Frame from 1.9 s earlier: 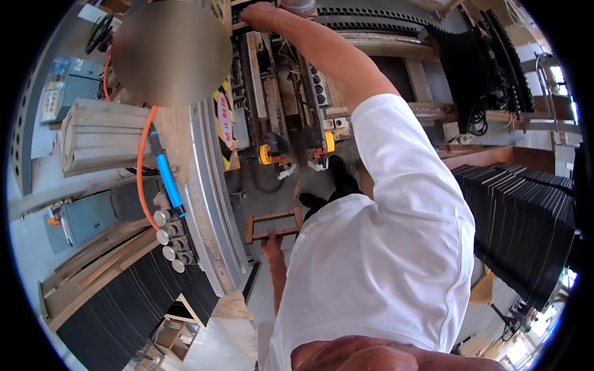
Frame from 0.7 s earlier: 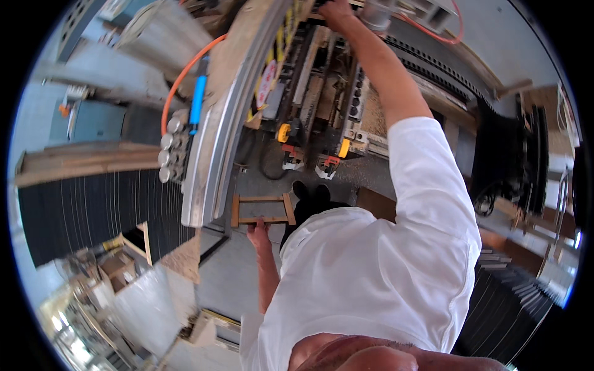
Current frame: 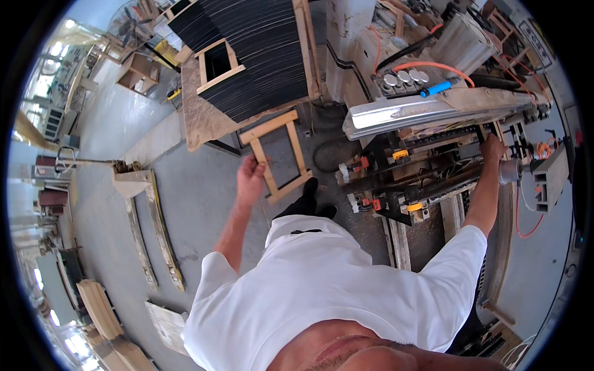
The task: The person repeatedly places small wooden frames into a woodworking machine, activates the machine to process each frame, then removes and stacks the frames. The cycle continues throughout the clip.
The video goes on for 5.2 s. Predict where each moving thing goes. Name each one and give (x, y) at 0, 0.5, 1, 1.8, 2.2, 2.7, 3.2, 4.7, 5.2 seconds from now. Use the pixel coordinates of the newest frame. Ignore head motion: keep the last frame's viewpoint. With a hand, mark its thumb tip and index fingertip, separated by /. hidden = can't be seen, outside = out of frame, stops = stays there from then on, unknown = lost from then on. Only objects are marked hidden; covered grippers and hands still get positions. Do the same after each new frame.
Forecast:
small wooden frame: (277, 156) (195, 87) (220, 64) (216, 57) (213, 65) stops
small wooden frame: (493, 144) (495, 143) (495, 143) (495, 143) (495, 143) (495, 143) (495, 143) (441, 192) (377, 181)
small wooden frame: hidden hidden hidden hidden hidden outside outside (473, 165) (479, 151)
left hand: (263, 163)/(263, 158) (172, 93)/(177, 91) (205, 68)/(201, 69) (229, 80)/(227, 63) (317, 183)/(326, 173) (416, 200)/(419, 195) (479, 140)/(470, 145) (403, 172)/(408, 168) (331, 169)/(338, 166)
right hand: (487, 146)/(489, 140) (474, 131)/(478, 130) (358, 182)/(362, 180) (381, 260)/(388, 260) outside outside outside (458, 171)/(466, 169) (470, 155)/(474, 149)

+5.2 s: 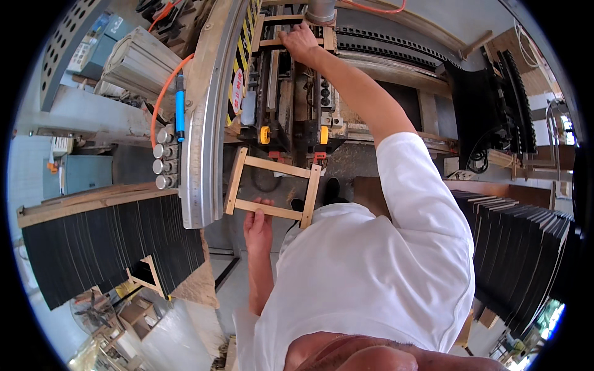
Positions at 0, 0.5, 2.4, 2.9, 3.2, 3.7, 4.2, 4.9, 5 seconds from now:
small wooden frame: (273, 188) (251, 197) (211, 282) (220, 297) (222, 306) (233, 300) (221, 317) (143, 274) (143, 269)
small wooden frame: (293, 32) (295, 14) (287, 12) hidden hidden hidden hidden hidden hidden
left hand: (259, 210)/(260, 199) (244, 219)/(245, 211) (232, 279)/(223, 272) (260, 279)/(251, 272) (259, 290)/(252, 283) (263, 290)/(256, 281) (252, 298)/(238, 292) (137, 290)/(139, 284) (136, 284)/(138, 279)
right hand: (294, 44)/(289, 38) (288, 25)/(283, 23) (281, 23)/(277, 11) (236, 247)/(231, 232) (218, 256)/(221, 249) (224, 242)/(227, 244) (220, 232)/(220, 241) (285, 211)/(285, 213) (289, 216)/(290, 217)

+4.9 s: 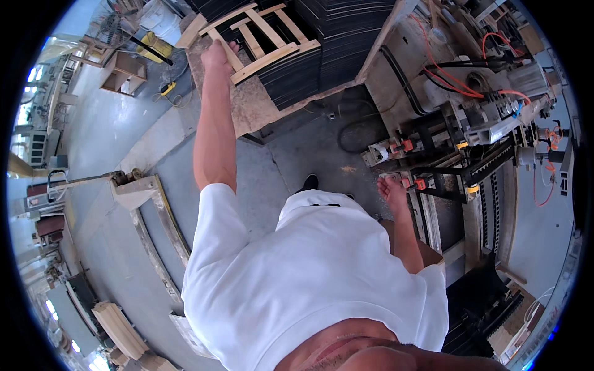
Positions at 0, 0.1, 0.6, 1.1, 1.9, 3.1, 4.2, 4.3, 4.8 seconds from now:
small wooden frame: (249, 42) (254, 40) (272, 40) (263, 36) (276, 35) stops
small wooden frame: hidden hidden hidden hidden hidden (514, 131) (495, 152) (491, 152) (460, 171)
small wooden frame: hidden hidden hidden hidden hidden (508, 355) (505, 155) (505, 155) (508, 141)
left hand: (217, 40)/(223, 41) (223, 37)/(229, 38) (243, 37)/(238, 39) (275, 70)/(266, 59) (268, 70)/(264, 58) (505, 134)/(499, 135) (480, 148)/(482, 145) (477, 148)/(478, 145) (435, 168)/(437, 161)
right hand: (387, 177)/(383, 178) (381, 182)/(378, 183) (363, 186)/(361, 187) (369, 192)/(367, 192) (373, 206)/(372, 207) (483, 369)/(490, 368) (489, 164)/(493, 162) (491, 163)/(495, 160) (495, 146)/(499, 140)

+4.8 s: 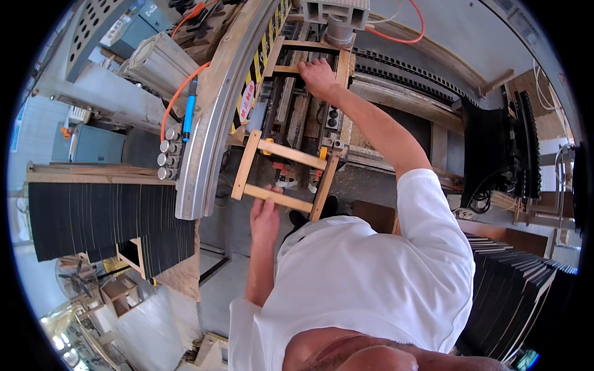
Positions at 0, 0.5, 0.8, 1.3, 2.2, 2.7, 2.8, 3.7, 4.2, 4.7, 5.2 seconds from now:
small wooden frame: (284, 176) (249, 204) (246, 202) (257, 202) (235, 229) (152, 294) (141, 287) (129, 256) stops
small wooden frame: (308, 59) (319, 35) (317, 33) (313, 31) (313, 29) (305, 31) stops
small wooden frame: hidden hidden hidden hidden hidden hidden hidden hidden (518, 328) (540, 322) (441, 237)
left hand: (271, 199)/(270, 187) (236, 220)/(237, 212) (238, 219)/(239, 212) (251, 218)/(250, 212) (234, 243)/(232, 236) (158, 315)/(155, 309) (145, 306)/(143, 300) (147, 248)/(136, 242) (292, 233)/(293, 222) (304, 140)/(304, 133) (301, 46)/(306, 56)
right hand: (310, 78)/(305, 70) (308, 49)/(307, 46) (307, 45)/(305, 45) (310, 39)/(303, 36) (307, 41)/(304, 39) (279, 47)/(281, 41) (269, 80)/(268, 74) (313, 234)/(315, 224) (529, 323)/(534, 326) (510, 352)/(522, 346) (422, 280)/(428, 277)

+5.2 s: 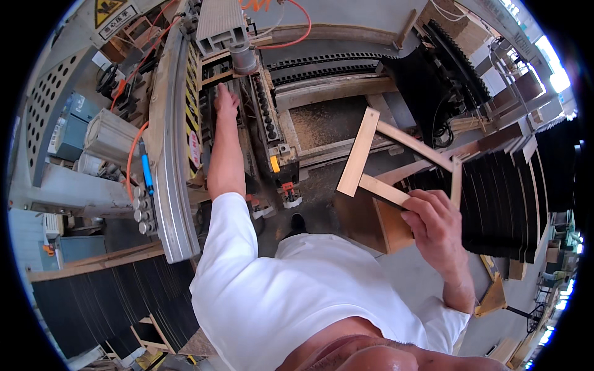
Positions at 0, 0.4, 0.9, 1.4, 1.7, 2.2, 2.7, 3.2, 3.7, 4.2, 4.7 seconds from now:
small wooden frame: (220, 68) (229, 73) (254, 121) (249, 130) (249, 183) (237, 227) (236, 228) (245, 229) (250, 231) (252, 239) (231, 266)
small wooden frame: (402, 165) (368, 142) (253, 109) (247, 105) (235, 96) (227, 78) (222, 68) (221, 68) (221, 68) (218, 63) (218, 68)
left hand: (220, 83)/(229, 90) (224, 80)/(225, 85) (248, 141)/(249, 135) (243, 149)/(241, 143) (243, 211)/(239, 201) (231, 253)/(229, 244) (234, 251)/(232, 245) (245, 251)/(242, 246) (250, 250)/(248, 247) (256, 255)/(254, 253) (238, 277)/(235, 274)
right hand: (410, 212)/(412, 204) (374, 169)/(373, 162) (265, 129)/(262, 122) (254, 124)/(251, 117) (242, 109)/(236, 105) (225, 90)/(217, 84) (220, 77)/(213, 77) (220, 76)/(212, 76) (220, 76)/(212, 76) (222, 75)/(215, 74) (225, 71)/(220, 68)

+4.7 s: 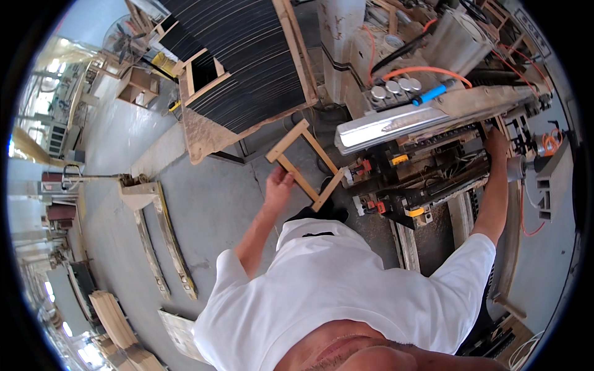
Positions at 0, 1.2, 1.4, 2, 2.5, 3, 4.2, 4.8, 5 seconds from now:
small wooden frame: (305, 165) (197, 68) stops
small wooden frame: (497, 137) hidden hidden hidden (500, 168) (500, 168) (463, 191) (406, 207) (389, 199)
small wooden frame: hidden hidden hidden hidden hidden outside (462, 182) (473, 156) (473, 155)
left hand: (292, 172)/(294, 167) (217, 90)/(212, 75) (219, 86)/(217, 74) (225, 88)/(220, 67) (253, 114)/(253, 101) (457, 175)/(456, 176) (434, 179)/(438, 177) (363, 189)/(371, 181) (344, 185)/(353, 179)
right hand: (490, 139)/(492, 133) (356, 193)/(361, 189) (364, 214)/(369, 210) (379, 283)/(383, 281) outside outside (444, 190)/(449, 185) (461, 163)/(464, 154) (459, 163)/(462, 154)

